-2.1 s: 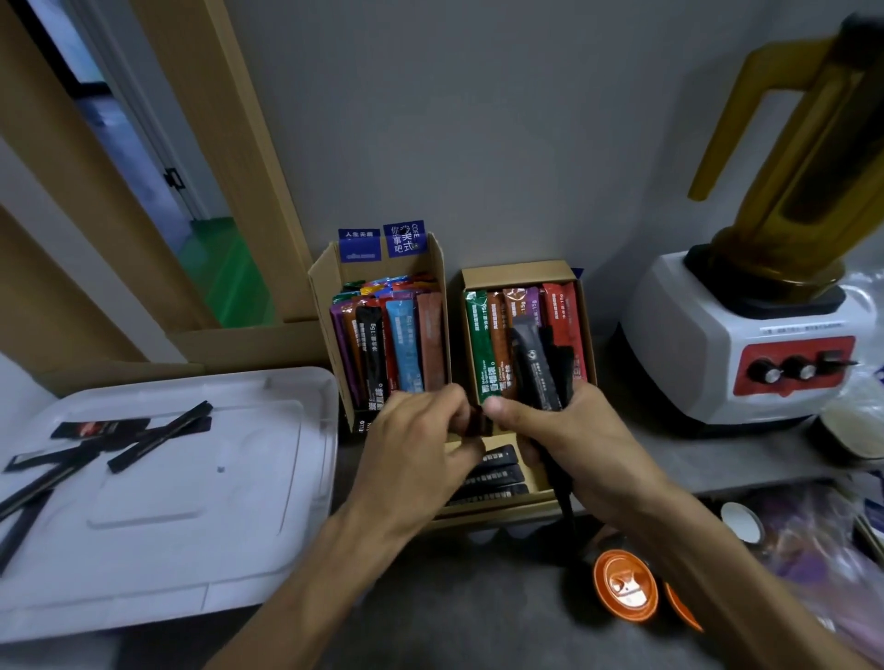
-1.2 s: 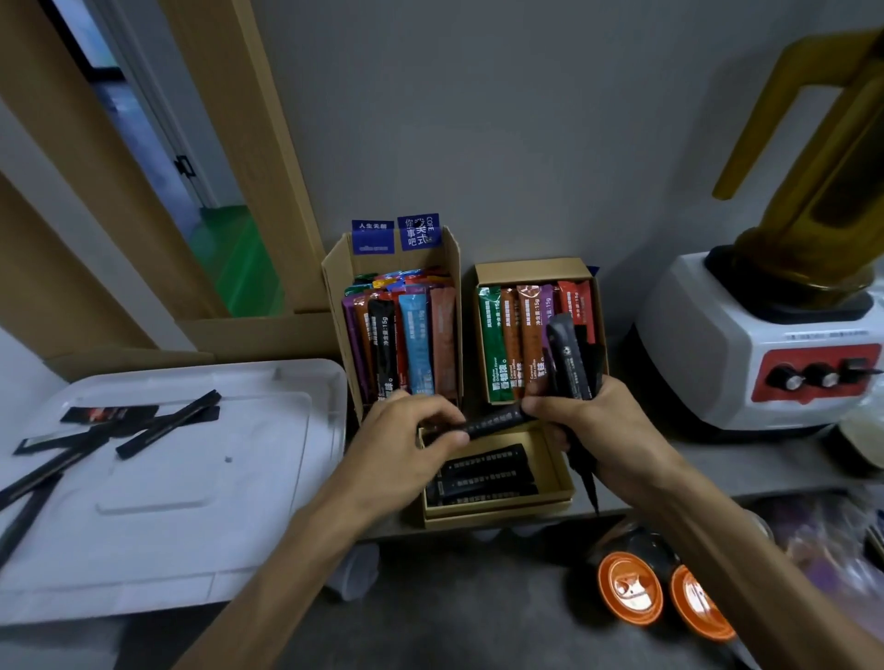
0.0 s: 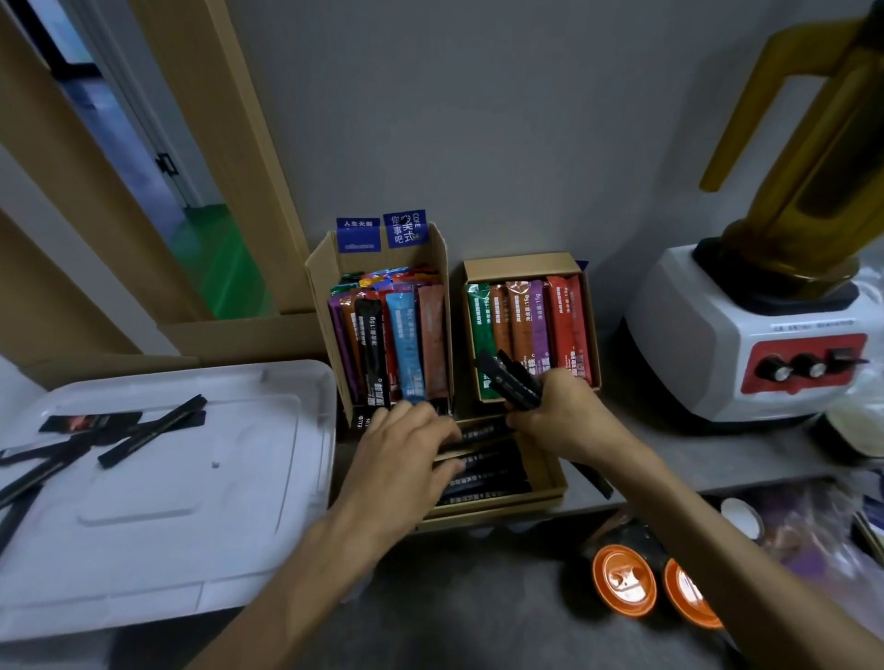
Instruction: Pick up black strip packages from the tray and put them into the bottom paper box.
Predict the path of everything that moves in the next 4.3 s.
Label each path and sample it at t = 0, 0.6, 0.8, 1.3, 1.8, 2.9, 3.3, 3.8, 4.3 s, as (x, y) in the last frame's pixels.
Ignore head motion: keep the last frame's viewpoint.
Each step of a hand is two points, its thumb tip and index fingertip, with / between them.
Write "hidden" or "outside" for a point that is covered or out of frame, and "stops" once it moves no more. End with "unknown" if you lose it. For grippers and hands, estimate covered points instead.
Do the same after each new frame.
bunch of black strip packages: (522, 391) (559, 394) (564, 405) (541, 426) (578, 409) (555, 384) (564, 383) (542, 378) (615, 348)
black strip package: hidden hidden hidden (485, 425) (475, 395) (504, 391) (482, 415) (482, 430) hidden
left hand: (472, 456)/(469, 427) (483, 459)/(496, 434) (475, 460)/(490, 443) (464, 400)/(467, 387) (416, 374)/(429, 355) (473, 400)/(466, 376) (460, 429)/(460, 410) (450, 458)/(451, 443) (506, 427)/(516, 433)
right hand: (511, 418)/(514, 395) (523, 416)/(530, 405) (526, 409)/(523, 408) (499, 441)/(489, 434) (527, 407)/(524, 423) (504, 379)/(512, 378) (526, 398)/(533, 384) (525, 397)/(529, 389) (575, 331)/(551, 334)

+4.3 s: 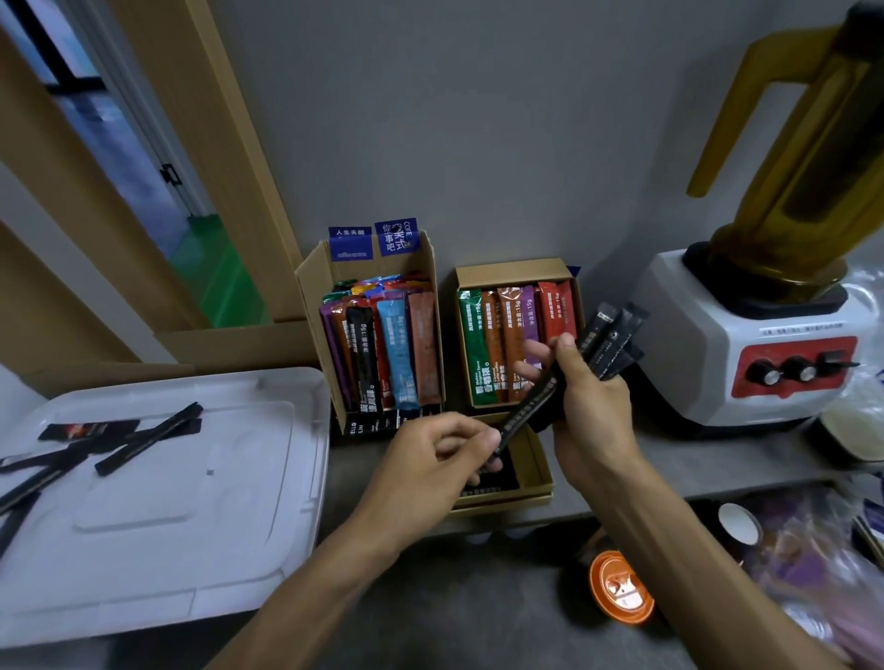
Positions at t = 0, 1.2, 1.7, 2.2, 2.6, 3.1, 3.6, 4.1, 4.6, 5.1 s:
bunch of black strip packages: (602, 354) (521, 389) (561, 414) (567, 407) (525, 416) (515, 392) (577, 415) (570, 417) (563, 418) (520, 430)
black strip package: (541, 394) (475, 449) (482, 450) hidden hidden hidden hidden hidden hidden hidden
black strip package: hidden hidden (523, 415) (469, 424) (463, 457) (474, 462) (476, 470) hidden hidden hidden
black strip package: hidden hidden hidden hidden hidden hidden (545, 393) (529, 400) (486, 421) (470, 456)
left hand: (493, 432)/(503, 439) (464, 455)/(458, 443) (469, 454)/(471, 452) (422, 390)/(429, 389) (425, 422)/(430, 423) (462, 477)/(458, 463) (456, 485)/(456, 464) (473, 474)/(466, 472) (436, 399)/(440, 389) (444, 445)/(448, 442)
right hand: (563, 337)/(540, 339) (506, 421)/(511, 401) (525, 418)/(511, 412) (523, 433)/(525, 439) (508, 459)/(508, 454) (504, 426)/(506, 415) (535, 416)/(528, 419) (533, 413)/(514, 407) (526, 420)/(500, 423) (511, 463)/(509, 449)

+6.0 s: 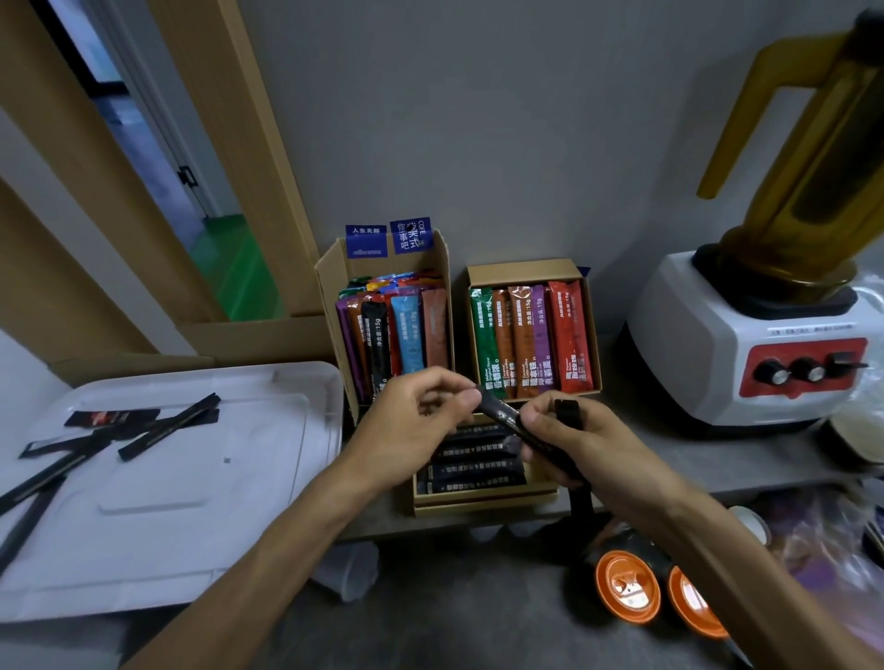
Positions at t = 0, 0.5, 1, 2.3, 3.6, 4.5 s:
bunch of black strip packages: (572, 435) (556, 428) (525, 426) hidden hidden hidden
black strip package: (522, 430) (489, 429) (490, 455) (476, 480) hidden hidden
black strip package: hidden hidden hidden (531, 400) (492, 372) (452, 461)
left hand: (474, 398)/(480, 395) (446, 392)/(449, 369) (454, 402)/(460, 399) (454, 405)/(463, 399) (429, 412)/(431, 406) (306, 451)/(313, 440)
right hand: (524, 409)/(520, 435) (505, 439)/(508, 444) (477, 453)/(486, 453) (579, 364)/(546, 393) (499, 404)/(493, 409) (480, 483)/(449, 464)

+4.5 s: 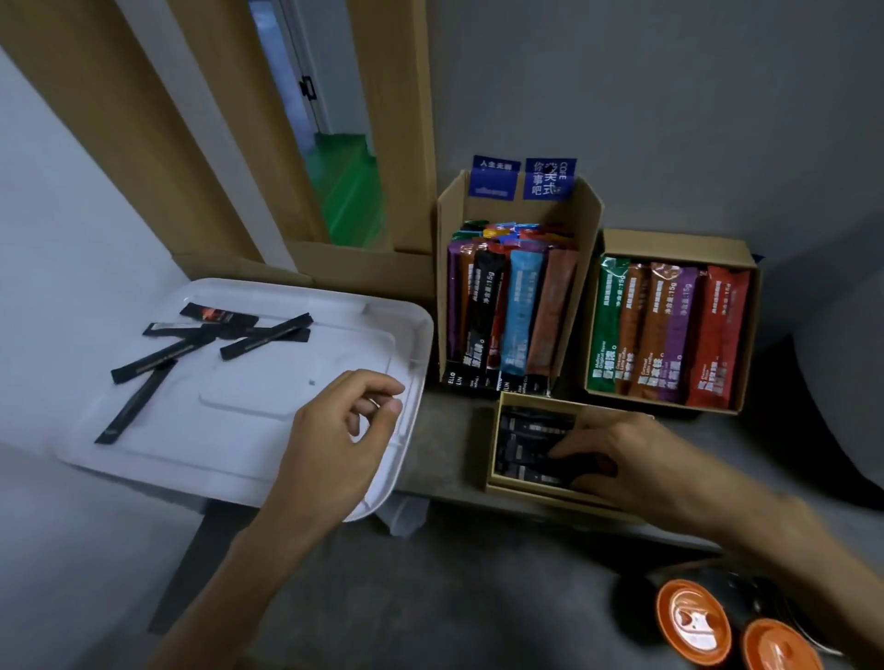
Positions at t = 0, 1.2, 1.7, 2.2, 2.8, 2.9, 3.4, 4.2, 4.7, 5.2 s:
black strip package with red mark: (218, 316) (218, 316) (232, 319) (235, 296) (585, 415) (585, 413) (543, 416) (556, 421) (563, 425) hidden
black strip package: (163, 355) (158, 360) (188, 324) (170, 286) (519, 362) (488, 361) (497, 382) (506, 415) (529, 429) (558, 430)
black strip package: (134, 403) (127, 364) (162, 327) (123, 304) (505, 381) (486, 376) (476, 403) (496, 421) hidden hidden
pair of black strip packages: (265, 336) (227, 294) (241, 310) (266, 289) (692, 394) (676, 386) (602, 391) (670, 414) (630, 407) (654, 416)
left hand: (393, 401)/(403, 392) (135, 364)/(146, 350) (165, 341)/(166, 331) (175, 307)/(170, 309) (535, 377)/(529, 382) (519, 364)/(512, 355) (508, 409)/(503, 392) (528, 434)/(531, 391) (536, 444)/(553, 410) (562, 444)/(572, 376)
right hand: (569, 482)/(537, 450) (228, 314)/(240, 299) (245, 325)/(258, 313) (255, 314)/(266, 306) (642, 422)/(634, 409) (636, 415)/(637, 403) (581, 409)/(595, 387) (606, 439)/(604, 424) (598, 429)/(609, 413) (586, 420)/(577, 427)

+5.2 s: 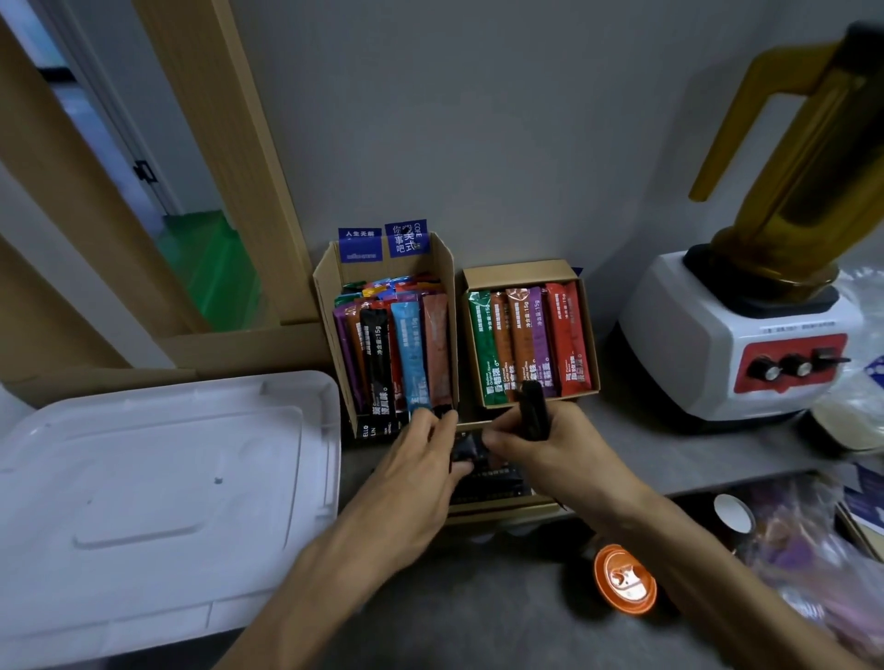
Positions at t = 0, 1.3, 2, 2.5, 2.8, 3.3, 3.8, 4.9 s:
black strip package: (466, 448) (456, 436) (479, 412) (468, 429) (474, 438) (472, 435) hidden hidden
black strip package: hidden (384, 442) (399, 445) (404, 436) (407, 431) (412, 424) (414, 418) (472, 461)
pair of black strip packages: (533, 412) (555, 415) (526, 409) (540, 403) (531, 401) (540, 400) (526, 426) (578, 416)
left hand: (473, 458)/(466, 398) (436, 435)/(437, 419) (444, 435)/(446, 426) (443, 429)/(437, 411) (454, 436)/(452, 427) (430, 415)/(433, 413) (388, 372)/(423, 379) (477, 464)/(483, 462)
right hand: (485, 432)/(480, 440) (497, 433)/(496, 431) (475, 423)/(473, 433) (510, 414)/(509, 412) (511, 421)/(512, 408) (513, 413)/(520, 394) (468, 449)/(456, 452) (514, 437)/(514, 405)

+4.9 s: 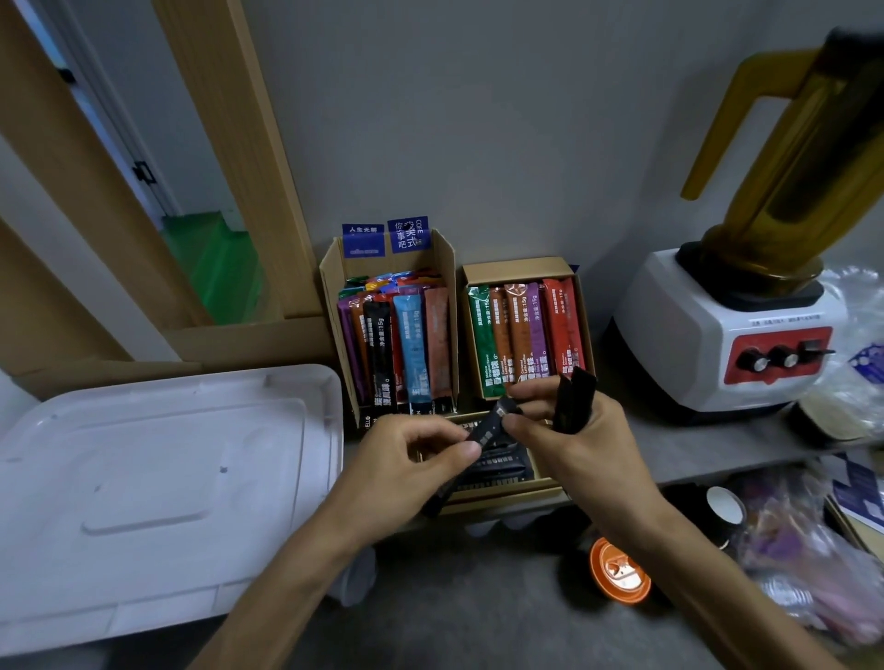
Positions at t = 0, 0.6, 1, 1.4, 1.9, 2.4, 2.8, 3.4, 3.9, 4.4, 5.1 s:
black strip package: (472, 445) (489, 428) (458, 422) (475, 419) hidden hidden hidden hidden hidden hidden hidden
pair of black strip packages: (573, 401) (584, 397) (521, 398) (561, 411) (557, 421) (532, 409) (535, 404) (542, 409) (524, 415) (564, 431) (475, 440)
black strip package: hidden hidden hidden hidden (525, 395) (497, 375) (446, 401) (453, 408) (473, 432) (470, 433) hidden
left hand: (477, 446)/(482, 445) (453, 446)/(437, 431) (453, 485)/(436, 484) (466, 440)/(470, 424) (467, 409)/(468, 405) (446, 412)/(453, 410) (420, 395)/(424, 398) (453, 414)/(452, 403) (457, 453)/(457, 435) (448, 458)/(455, 442) (441, 436)/(444, 444)
right hand: (512, 421)/(512, 392) (551, 414)/(543, 418) (500, 422)/(502, 392) (524, 384)/(518, 388) (526, 383)/(505, 391) (475, 422)/(483, 420) (481, 424)/(481, 419) (490, 398)/(485, 403) (498, 440)/(504, 422) (562, 366)/(538, 396) (511, 427)/(510, 423)

